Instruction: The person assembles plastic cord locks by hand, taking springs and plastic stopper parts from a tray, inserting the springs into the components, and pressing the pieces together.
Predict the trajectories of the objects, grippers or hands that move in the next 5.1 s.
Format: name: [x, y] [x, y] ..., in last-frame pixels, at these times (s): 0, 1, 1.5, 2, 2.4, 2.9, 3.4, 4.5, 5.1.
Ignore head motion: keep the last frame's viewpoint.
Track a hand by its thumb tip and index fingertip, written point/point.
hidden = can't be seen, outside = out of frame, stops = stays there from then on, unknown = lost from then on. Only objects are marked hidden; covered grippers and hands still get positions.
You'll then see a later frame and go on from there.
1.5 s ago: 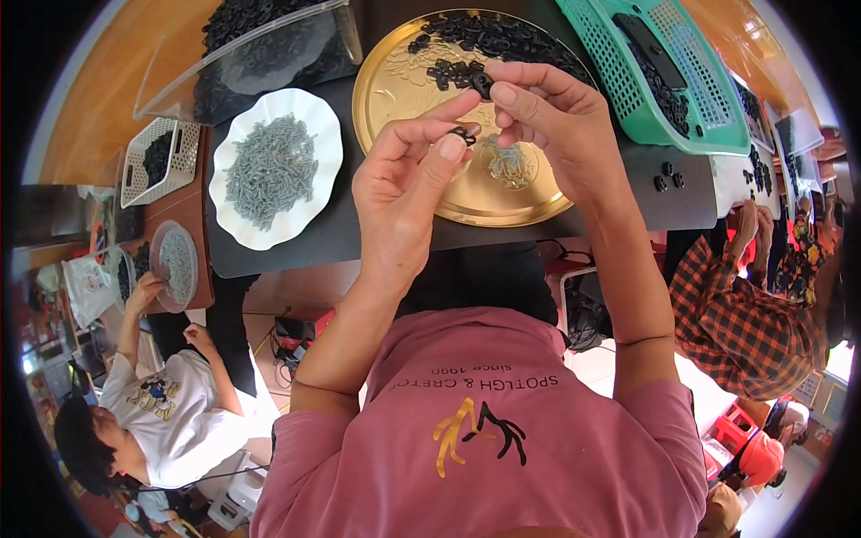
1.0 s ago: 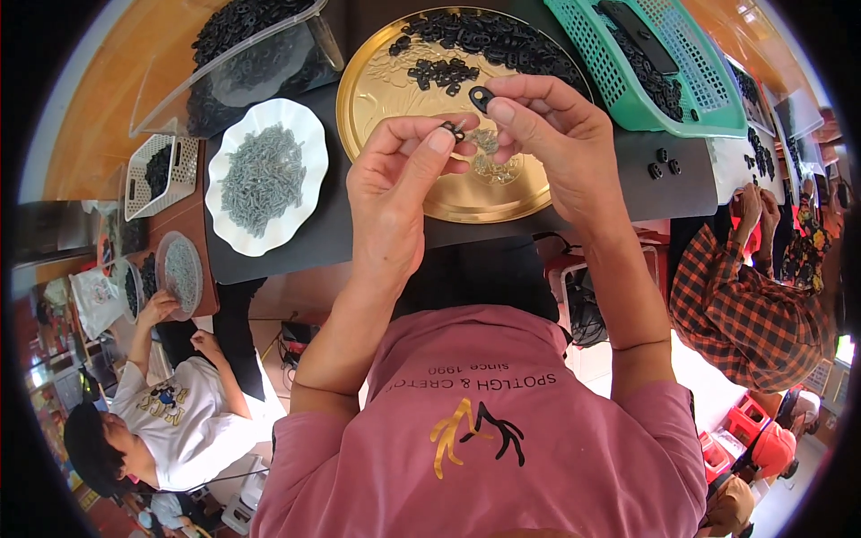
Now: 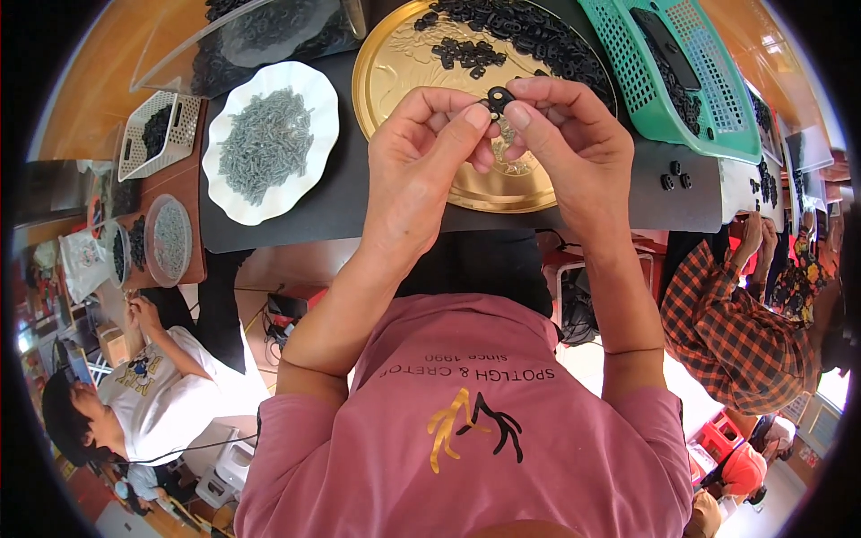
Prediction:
black oval cord lock housing: [499, 98] [496, 122] [478, 139] [474, 145] [470, 146] [468, 144] [472, 132] hidden hidden
small black cord lock plunger: [487, 109] [491, 134] [476, 151] [472, 154] [469, 154] [467, 150] [470, 142] hidden hidden
left hand: [480, 115]/[480, 106] [491, 150]/[485, 102] [490, 170]/[485, 133] [484, 170]/[478, 137] [483, 168]/[473, 138] [479, 164]/[467, 139] [479, 164]/[487, 112] [458, 152]/[468, 122] [449, 149]/[455, 125]
right hand: [519, 116]/[515, 90] [519, 127]/[508, 84] [500, 137]/[483, 100] [495, 139]/[485, 154] [496, 137]/[483, 155] [495, 137]/[482, 155] [504, 130]/[487, 148] [725, 53]/[726, 48] [462, 31]/[468, 28]

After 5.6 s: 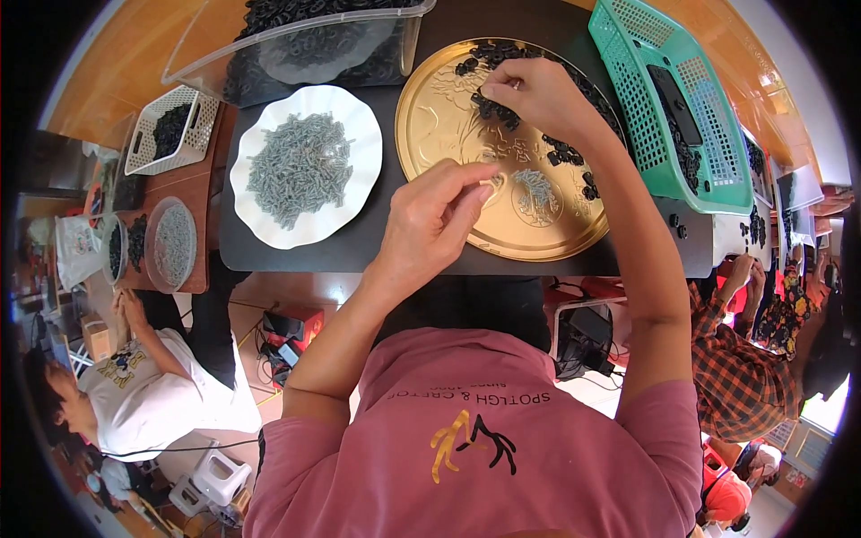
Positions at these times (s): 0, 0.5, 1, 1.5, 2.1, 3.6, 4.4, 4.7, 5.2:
small black cord lock plunger: hidden [515, 223] [516, 260] [489, 254] [474, 240] [525, 205] [525, 204] [528, 203] [518, 196]
left hand: [484, 196]/[492, 173] [504, 235]/[506, 218] [509, 271]/[509, 259] [481, 262]/[483, 249] [464, 245]/[466, 234] [518, 213]/[517, 202] [519, 209]/[519, 202] [523, 210]/[522, 205] [512, 203]/[512, 196]
right hand: [496, 94]/[499, 93] [527, 213]/[521, 230] [528, 266]/[533, 257] [561, 207]/[564, 201] [543, 210]/[543, 205] [554, 189]/[537, 190] [543, 198]/[539, 195] [544, 201]/[541, 201] [552, 195]/[548, 190]

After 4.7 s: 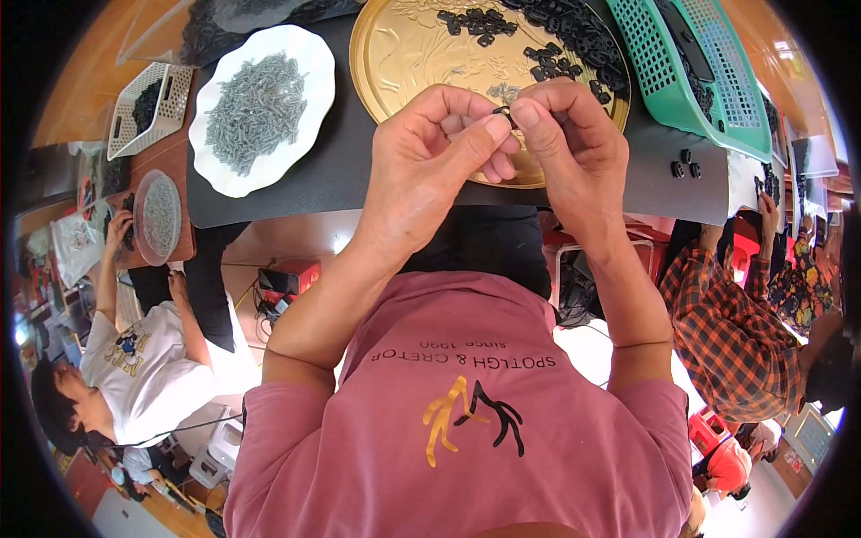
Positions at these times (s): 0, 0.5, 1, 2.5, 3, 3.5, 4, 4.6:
small black cord lock plunger: [504, 117] [491, 109] [496, 118] [459, 118] [450, 94] [483, 100] [482, 99] [473, 90]
black oval cord lock housing: hidden hidden hidden hidden [493, 22] [519, 84] [522, 94] [518, 92]
left hand: [498, 124]/[497, 119] [482, 115]/[483, 110] [491, 123]/[487, 118] [453, 126]/[462, 105] [445, 101]/[451, 88] [471, 104]/[479, 86] [470, 102]/[478, 83] [459, 92]/[470, 77]
right hand: [522, 113]/[521, 114] [532, 106]/[530, 103] [526, 129]/[524, 117] outside [506, 14]/[485, 11] [546, 90]/[528, 67] [542, 103]/[527, 75] [536, 112]/[526, 81]

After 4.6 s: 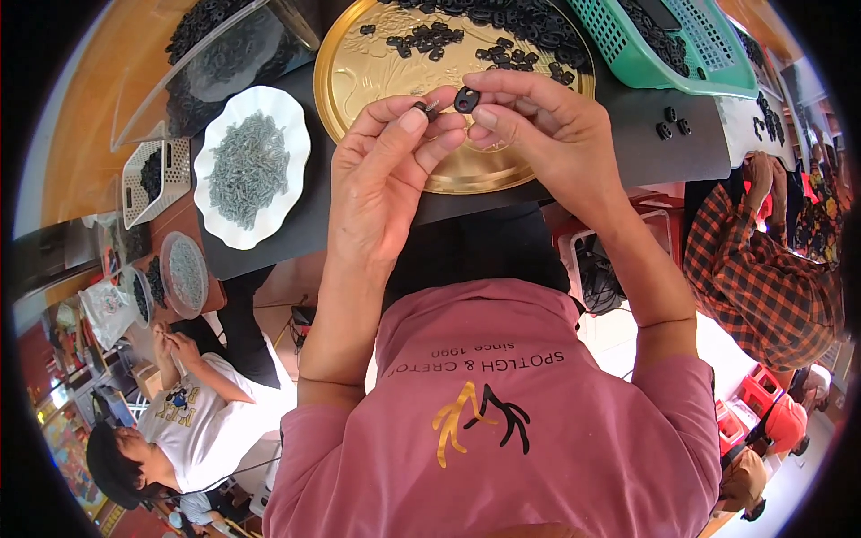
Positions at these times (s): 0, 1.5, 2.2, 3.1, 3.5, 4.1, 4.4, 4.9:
small black cord lock plunger: [422, 110] [440, 110] [437, 114] [454, 150] [452, 153] [480, 88] hidden hidden
black oval cord lock housing: [467, 100] [453, 101] [445, 103] [452, 137] [450, 144] [479, 82] hidden hidden
left hand: [409, 116]/[417, 99] [436, 117]/[433, 110] [437, 123]/[428, 114] [476, 164]/[458, 118] [470, 163]/[458, 124] [462, 160]/[444, 104] [426, 145]/[421, 118] [428, 141]/[426, 123]
right hand: [489, 114]/[473, 86] [473, 112]/[472, 96] [466, 114]/[462, 99] [474, 125]/[466, 152] [473, 130]/[472, 160] [511, 85]/[498, 90] outside [449, 21]/[447, 19]

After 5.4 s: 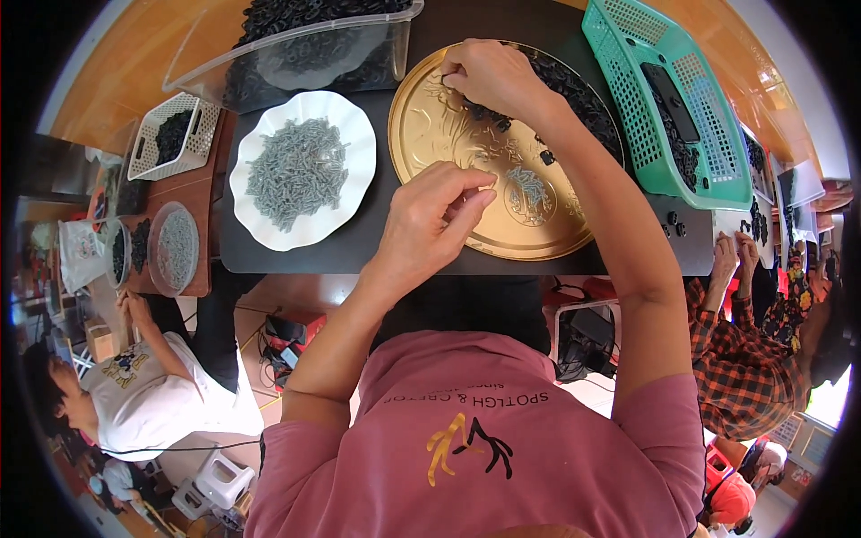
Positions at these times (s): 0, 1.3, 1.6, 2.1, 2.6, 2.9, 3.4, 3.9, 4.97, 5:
small black cord lock plunger: hidden [438, 216] [430, 222] [430, 215] [434, 216] [434, 215] [432, 214] [440, 183] hidden hidden
tiny metal spring: hidden hidden hidden hidden hidden hidden hidden [480, 155] [504, 174] [504, 174]
left hand: [484, 198]/[486, 184] [443, 224]/[441, 207] [432, 232]/[431, 215] [430, 225]/[430, 205] [432, 226]/[433, 207] [432, 226]/[433, 207] [431, 222]/[432, 203] [436, 188]/[448, 170] [496, 182]/[490, 174] [496, 182]/[490, 176]
right hand: [456, 78]/[453, 71] [562, 173]/[555, 167] [524, 185]/[524, 178] [514, 183]/[515, 178] [517, 176]/[517, 169] [499, 153]/[500, 148] [489, 150]/[496, 144] [497, 154]/[500, 148] [515, 184]/[517, 174] [514, 184]/[516, 175]

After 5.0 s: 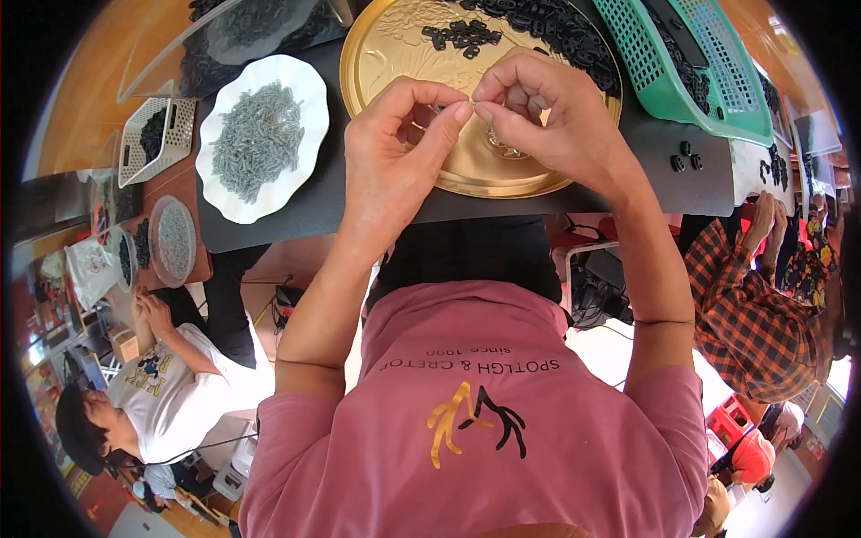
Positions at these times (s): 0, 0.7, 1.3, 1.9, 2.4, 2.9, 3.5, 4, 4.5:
small black cord lock plunger: hidden hidden hidden hidden hidden hidden [541, 183] [542, 178] [539, 123]
tiny metal spring: [472, 102] [470, 105] [479, 116] [478, 115] [480, 116] [474, 115] hidden hidden [563, 130]
left hand: [462, 112]/[457, 106] [463, 118]/[458, 115] [469, 128]/[470, 115] [466, 125]/[461, 122] [466, 123]/[466, 112] [462, 115]/[461, 123] [518, 177]/[534, 169] [534, 178]/[543, 171] [524, 124]/[529, 115]
right hand: [486, 113]/[489, 102] [485, 108]/[479, 104] [494, 118]/[490, 109] [493, 121]/[484, 91] [497, 123]/[484, 83] [489, 128]/[478, 78] [595, 113]/[586, 87] [611, 145]/[599, 123] [580, 135]/[561, 121]

